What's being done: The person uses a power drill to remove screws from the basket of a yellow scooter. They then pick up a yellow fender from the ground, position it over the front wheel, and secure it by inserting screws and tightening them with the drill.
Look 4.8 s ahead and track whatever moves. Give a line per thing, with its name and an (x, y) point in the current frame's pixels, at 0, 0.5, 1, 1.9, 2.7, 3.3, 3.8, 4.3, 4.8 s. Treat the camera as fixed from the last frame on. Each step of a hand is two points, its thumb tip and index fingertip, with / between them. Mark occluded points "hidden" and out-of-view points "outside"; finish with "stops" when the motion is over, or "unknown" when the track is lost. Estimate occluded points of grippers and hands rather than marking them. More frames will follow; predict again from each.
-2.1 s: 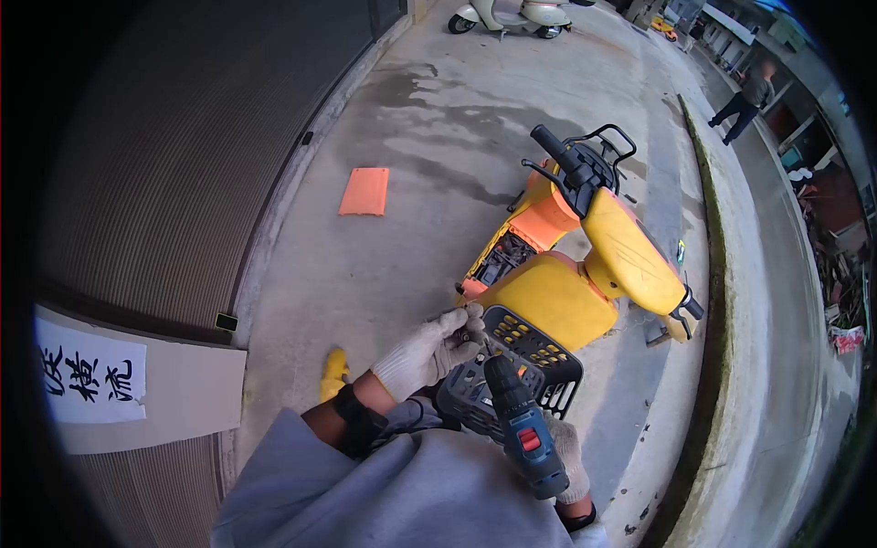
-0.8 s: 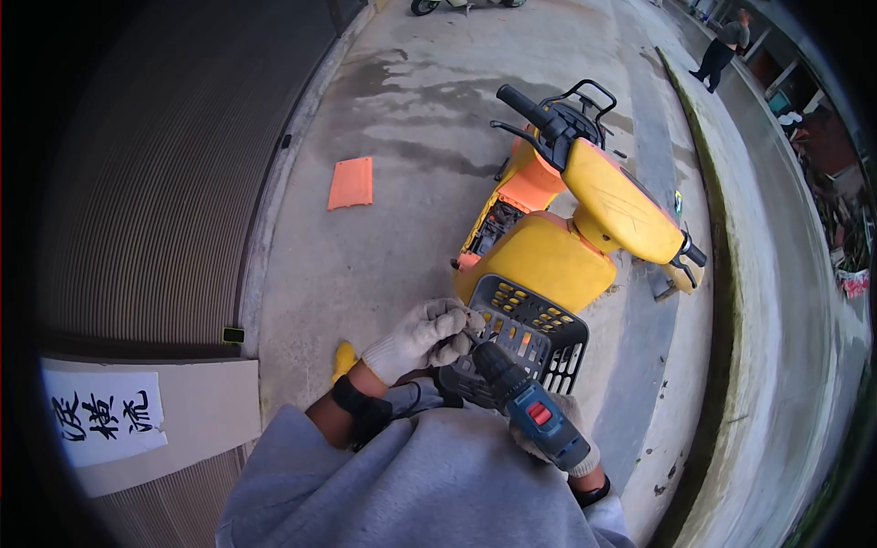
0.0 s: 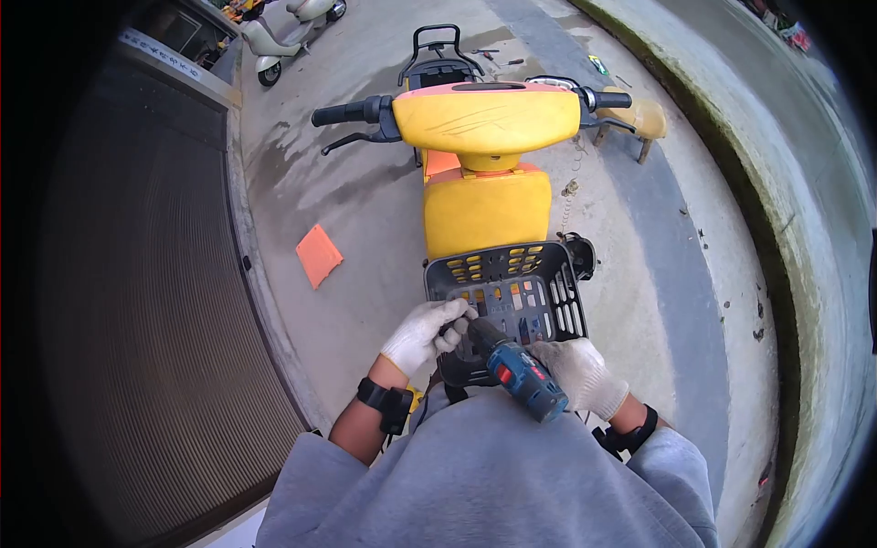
blue cordless power drill: (518, 373) (529, 337) (513, 326) (505, 326) (504, 325) (503, 326) (507, 324) stops
small metal screw with washer: (466, 314) (499, 286) (497, 271) hidden hidden hidden hidden hidden hidden
left hand: (462, 301)/(469, 317) (493, 273)/(499, 285) (489, 263)/(498, 267) (512, 294)/(509, 301) (510, 296)/(506, 302) (508, 294)/(503, 304) (511, 291)/(510, 295) (508, 287)/(511, 292) (517, 298)/(521, 312)
right hand: (530, 387)/(531, 360) (553, 352)/(550, 333) (541, 336)/(537, 320) (530, 325)/(529, 313) (529, 330)/(527, 313) (529, 329)/(526, 313) (534, 322)/(530, 308) stops

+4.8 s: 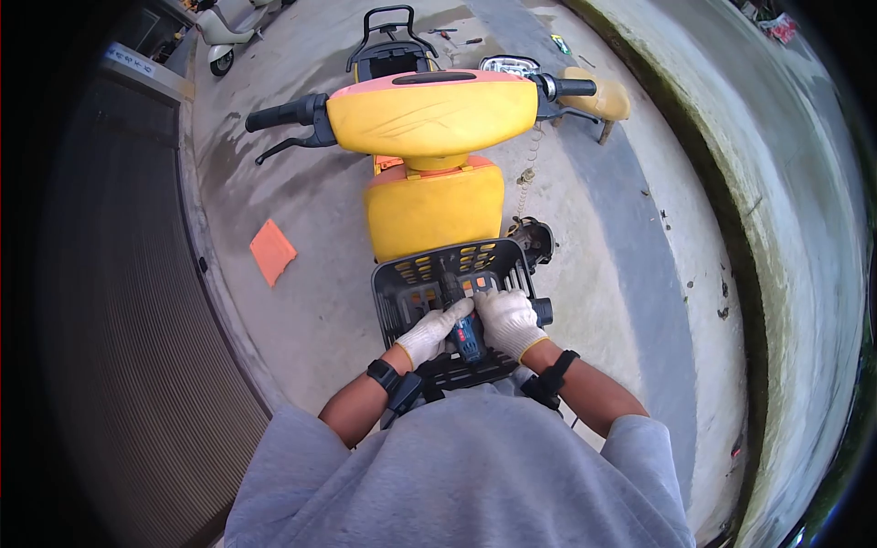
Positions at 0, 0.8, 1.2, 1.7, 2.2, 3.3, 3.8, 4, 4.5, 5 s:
blue cordless power drill: (463, 329) (462, 330) (465, 323) (504, 358) (497, 381) (490, 359) (496, 365) (494, 365) (494, 377) (492, 363)
small metal screw with washer: hidden hidden hidden (419, 310) (427, 330) (415, 335) (422, 341) (426, 335) (439, 329) (453, 313)
left hand: (469, 302)/(474, 314) (464, 300)/(471, 313) (455, 296)/(464, 318) (394, 319)/(409, 301) (410, 326)/(429, 329) (405, 323)/(422, 330) (424, 324)/(429, 340) (426, 316)/(432, 331) (441, 314)/(441, 331) (443, 309)/(454, 315)
right hand: (493, 325)/(486, 306) (484, 321)/(483, 307) (495, 319)/(491, 302) (506, 393)/(502, 359) (501, 402)/(496, 376) (505, 391)/(499, 372) (495, 388)/(484, 363) (493, 402)/(491, 376) (498, 402)/(501, 377) (500, 389)/(502, 356)

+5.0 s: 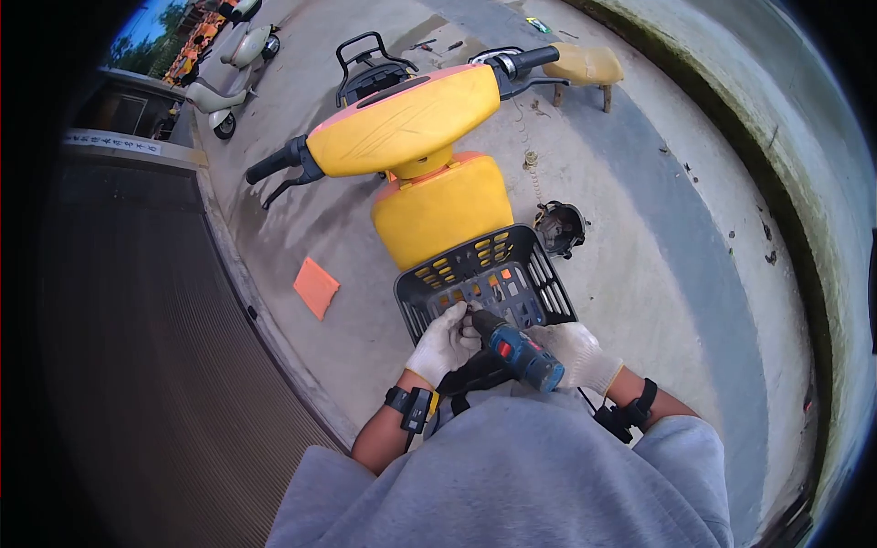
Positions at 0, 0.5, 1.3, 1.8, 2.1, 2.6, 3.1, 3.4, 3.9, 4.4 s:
blue cordless power drill: (517, 351) (493, 332) (488, 324) stops
small metal screw with washer: (473, 307) (476, 290) (474, 282) (473, 282) (474, 283) hidden hidden hidden hidden hidden
left hand: (462, 306)/(474, 309) (467, 284)/(479, 288) (465, 278)/(475, 280) (465, 282)/(473, 279) (466, 281)/(475, 281) (464, 282)/(471, 291) (423, 315)/(403, 327) (429, 340)/(420, 342) (426, 342)/(417, 341) (426, 331)/(415, 334)
right hand: (528, 375)/(527, 341) (519, 339)/(520, 326) (515, 326)/(512, 314) (510, 327)/(509, 310) (510, 327)/(509, 311) (510, 326)/(510, 312) (503, 329)/(510, 312) (503, 329)/(511, 311) (510, 326)/(507, 313) (510, 320)/(508, 312)

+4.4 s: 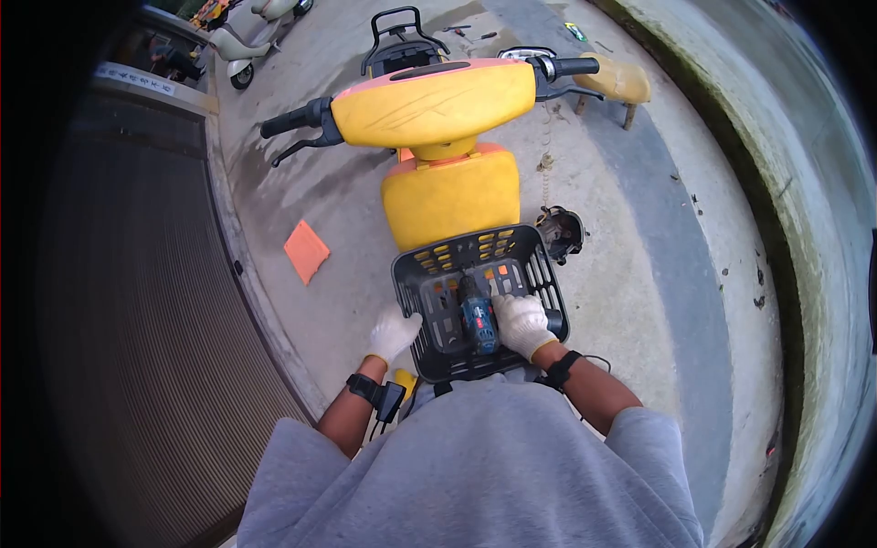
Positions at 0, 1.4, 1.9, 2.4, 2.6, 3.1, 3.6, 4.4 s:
left hand: (416, 314)/(404, 315) (388, 269)/(412, 287) (385, 259)/(413, 280) (388, 259)/(412, 276) (388, 257)/(413, 274) (385, 260)/(413, 275) (383, 261)/(413, 281) (366, 368)/(370, 360)

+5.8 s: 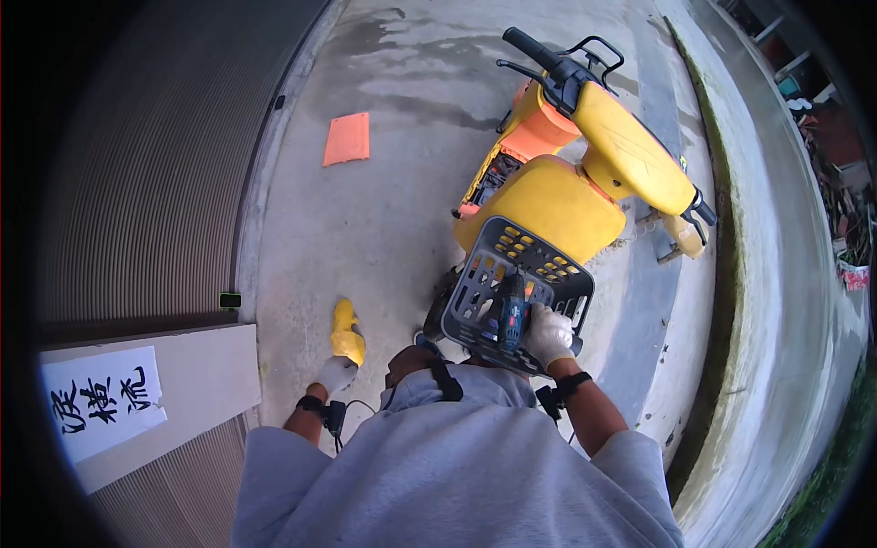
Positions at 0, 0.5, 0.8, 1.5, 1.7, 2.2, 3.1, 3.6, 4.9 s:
blue cordless power drill: (513, 315) (510, 315) (521, 374) (505, 419) (502, 417) (519, 403) (529, 322) (518, 317) (511, 320)
small metal screw with washer: hidden hidden hidden (476, 336) (473, 340) (499, 337) (528, 279) (526, 280) hidden
left hand: (354, 367)/(355, 374) (367, 344)/(366, 342) (410, 307)/(415, 306) (468, 330)/(479, 336) (469, 334)/(471, 340) (514, 327)/(501, 341) (531, 273)/(535, 284) (526, 272)/(531, 282) (536, 304)/(525, 309)
right hand: (525, 327)/(537, 316) (522, 332)/(532, 320) (520, 394)/(527, 364) (510, 429)/(508, 405) (505, 431)/(507, 406) (520, 419)/(525, 393) (541, 342)/(548, 333) (529, 335)/(538, 326) (520, 337)/(528, 324)

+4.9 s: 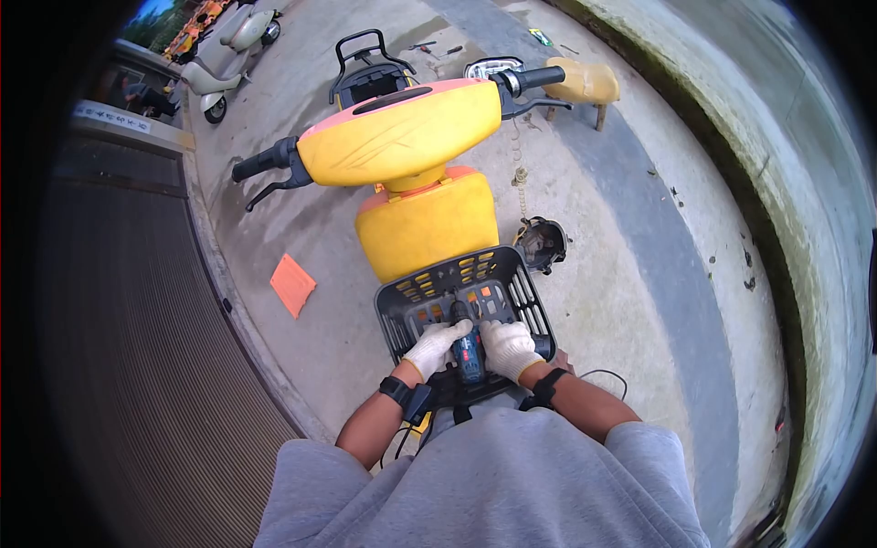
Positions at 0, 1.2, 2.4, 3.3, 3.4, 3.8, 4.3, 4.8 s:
blue cordless power drill: (467, 348) (467, 348) (483, 344) (604, 402) (613, 406) (587, 425) (586, 458) (527, 495)
left hand: (470, 322)/(473, 327) (468, 320)/(472, 321) (416, 364)/(417, 347) (419, 526)/(423, 526) (418, 531)/(420, 528) (476, 526)/(475, 520) (447, 530)/(454, 528) (398, 511)/(402, 509)
right hand: (489, 352)/(489, 334) (490, 351)/(490, 335) (502, 359)/(505, 332) (618, 418)/(629, 409) (615, 422)/(626, 414) (595, 439)/(601, 435) (583, 478)/(592, 473) (527, 508)/(533, 507)

